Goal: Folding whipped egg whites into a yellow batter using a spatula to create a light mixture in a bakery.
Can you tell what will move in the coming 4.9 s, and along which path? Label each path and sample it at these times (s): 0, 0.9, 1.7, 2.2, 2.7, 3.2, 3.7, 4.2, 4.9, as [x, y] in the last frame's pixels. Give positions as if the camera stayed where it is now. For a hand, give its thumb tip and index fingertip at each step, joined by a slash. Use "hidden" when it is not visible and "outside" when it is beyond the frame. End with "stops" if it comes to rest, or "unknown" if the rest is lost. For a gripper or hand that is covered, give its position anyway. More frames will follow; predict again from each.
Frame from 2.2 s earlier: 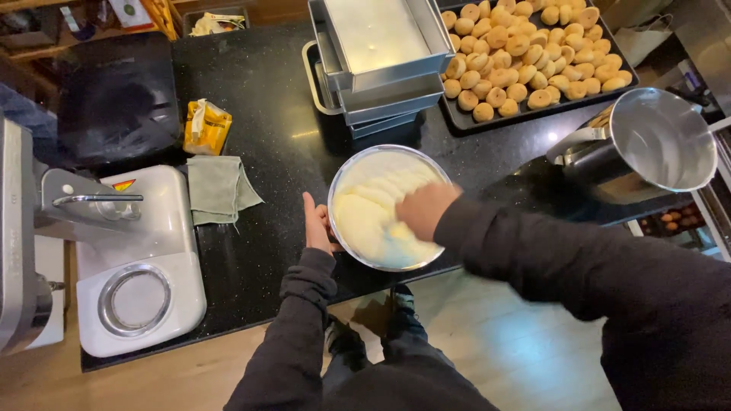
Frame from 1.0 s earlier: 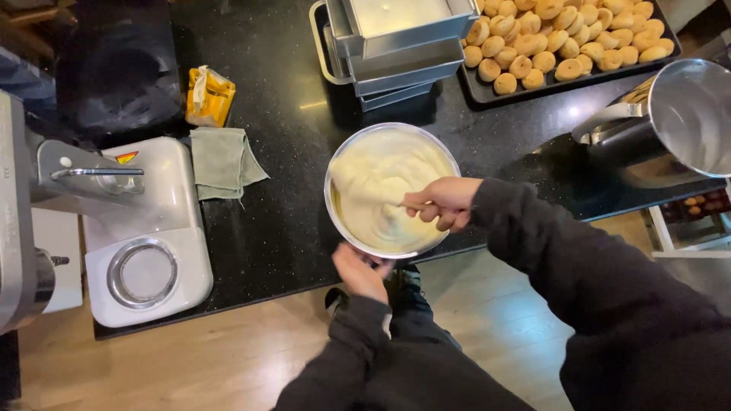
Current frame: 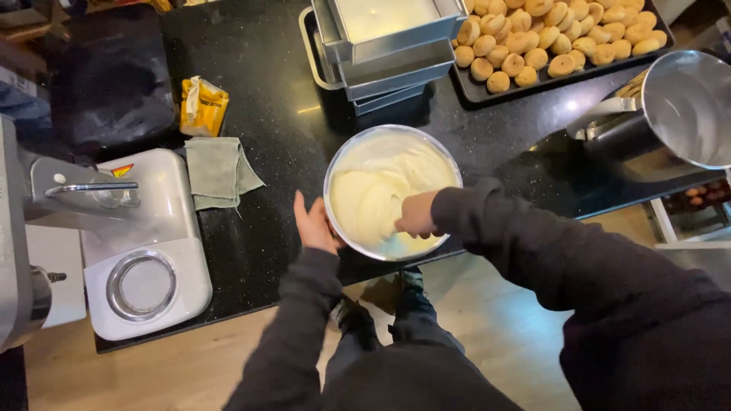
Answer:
wooden-handled spatula: [391, 233] [397, 180] [420, 222] [425, 181] [414, 201] [402, 209] [399, 205] [428, 199] [420, 204]
left hand: [295, 189]/[328, 216] [362, 248]/[371, 244] [303, 180]/[333, 195] [319, 213]/[347, 219] [303, 178]/[331, 202] [304, 174]/[332, 199] [306, 169]/[334, 196] [310, 151]/[335, 183] [293, 198]/[325, 206]
right hand: [398, 223]/[416, 231] [424, 189]/[436, 203] [430, 220]/[439, 222] [441, 190]/[452, 201] [438, 197]/[441, 202] [423, 192]/[427, 198] [418, 194]/[425, 199] [440, 203]/[448, 209] [436, 212]/[444, 216]

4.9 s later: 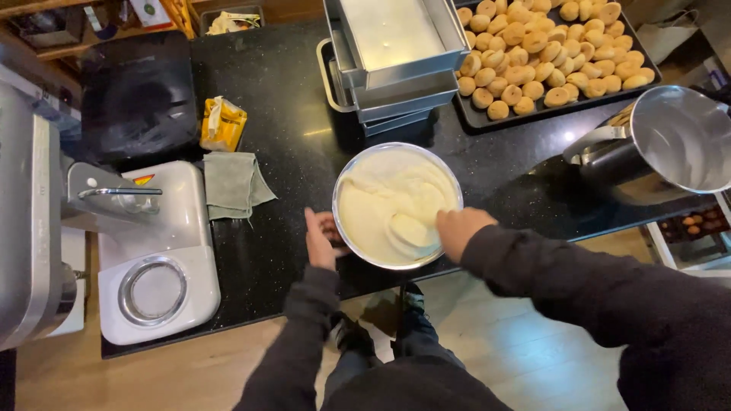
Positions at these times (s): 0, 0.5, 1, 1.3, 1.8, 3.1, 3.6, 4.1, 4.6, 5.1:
wooden-handled spatula: [427, 221] [387, 201] [371, 228] [421, 217] [386, 196] [401, 193] [372, 215] [380, 248] [423, 237] [412, 212]
left hand: [306, 212]/[336, 221] [351, 262]/[378, 265] [321, 246]/[342, 240] [303, 224]/[334, 234] [341, 261]/[381, 267] [350, 254]/[358, 254] [336, 250]/[348, 253] [309, 201]/[333, 222] [309, 220]/[331, 226] [307, 224]/[324, 235]
right hand: [442, 230]/[450, 234] [413, 205]/[424, 220] [390, 225]/[399, 240] [432, 233]/[446, 237] [409, 203]/[422, 216] [426, 203]/[436, 217] [392, 213]/[401, 231] [390, 241]/[406, 254] [441, 233]/[443, 232] [417, 211]/[418, 205]

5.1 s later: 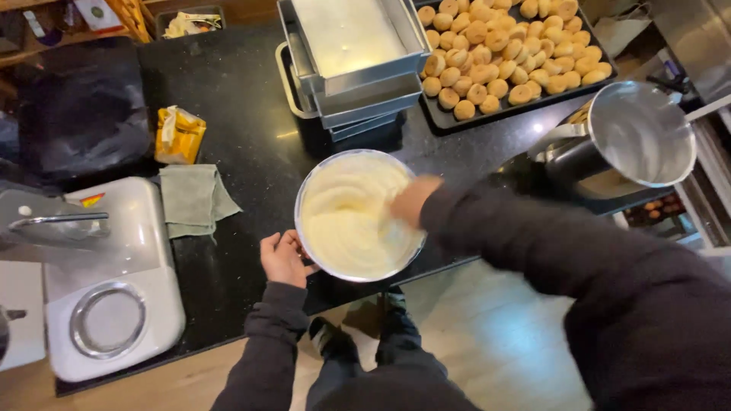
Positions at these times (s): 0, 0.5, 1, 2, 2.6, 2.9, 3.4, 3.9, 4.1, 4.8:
wooden-handled spatula: [386, 217] [381, 223] [382, 206] [402, 238] [373, 227] [388, 261] [403, 239] [370, 206] [406, 237] [399, 269]
left hand: [279, 235]/[297, 245] [278, 228]/[298, 241] [286, 223]/[304, 235] [268, 226]/[303, 228] [310, 272]/[340, 277] [265, 231]/[304, 251] [283, 240]/[312, 255] [313, 278]/[346, 281] [275, 222]/[308, 229] [274, 222]/[301, 236]
right hand: [391, 216]/[391, 209] [395, 218]/[391, 216] [398, 205]/[399, 204] [416, 249]/[422, 244] [395, 221]/[408, 243] [393, 259]/[408, 261] [418, 245]/[426, 244] [391, 214]/[403, 228] [422, 249]/[430, 252] [411, 268]/[421, 269]

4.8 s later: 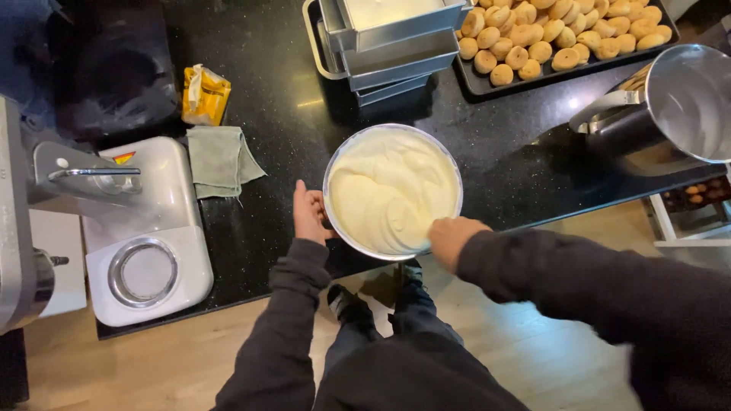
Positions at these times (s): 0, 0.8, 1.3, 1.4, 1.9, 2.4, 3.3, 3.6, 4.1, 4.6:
metal bowl of batter: [393, 192] [396, 188] [399, 185] [399, 184] [398, 189] [399, 196] [409, 186] stops
wooden-handled spatula: [425, 241] [402, 235] [437, 197] [421, 222] [418, 184] [389, 194] [444, 208] [387, 220] [426, 240] [433, 192]
left hand: [301, 187]/[327, 202] [301, 176]/[330, 200] [316, 195]/[338, 205] [321, 179]/[332, 189] [327, 226]/[359, 238] [344, 241]/[369, 246] [321, 203]/[353, 216] [320, 193]/[339, 218] [319, 172]/[340, 195] [337, 218]/[362, 230]
right hand: [438, 240]/[447, 242] [408, 236]/[419, 237] [446, 211]/[458, 214] [430, 230]/[441, 233] [439, 197]/[451, 212] [406, 191]/[417, 209] [448, 212]/[459, 223] [397, 220]/[415, 228] [436, 245]/[444, 245] [453, 211]/[462, 220]

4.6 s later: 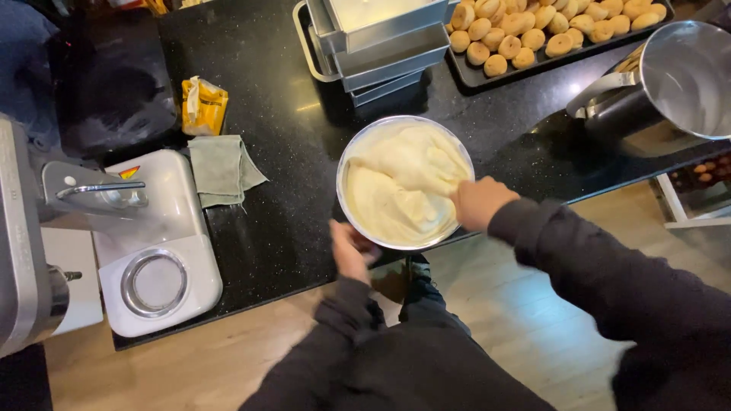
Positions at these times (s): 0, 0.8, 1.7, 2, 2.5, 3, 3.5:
metal bowl of batter: [405, 183] [401, 188] [395, 186] [395, 194] stops
wooden-handled spatula: [432, 183] [423, 234] [422, 181] [415, 206] [417, 169] [456, 205] [493, 194]
left hand: [339, 216]/[364, 226] [301, 185]/[334, 200] [297, 205]/[333, 218] [300, 207]/[335, 222] [307, 201]/[335, 221] [322, 219]/[343, 233] [336, 244]/[369, 242]
right hand: [452, 200]/[463, 209] [433, 239]/[442, 238] [428, 175]/[435, 176] [431, 190]/[439, 196] [438, 170]/[447, 175] [464, 199]/[485, 202] [487, 166]/[480, 166]

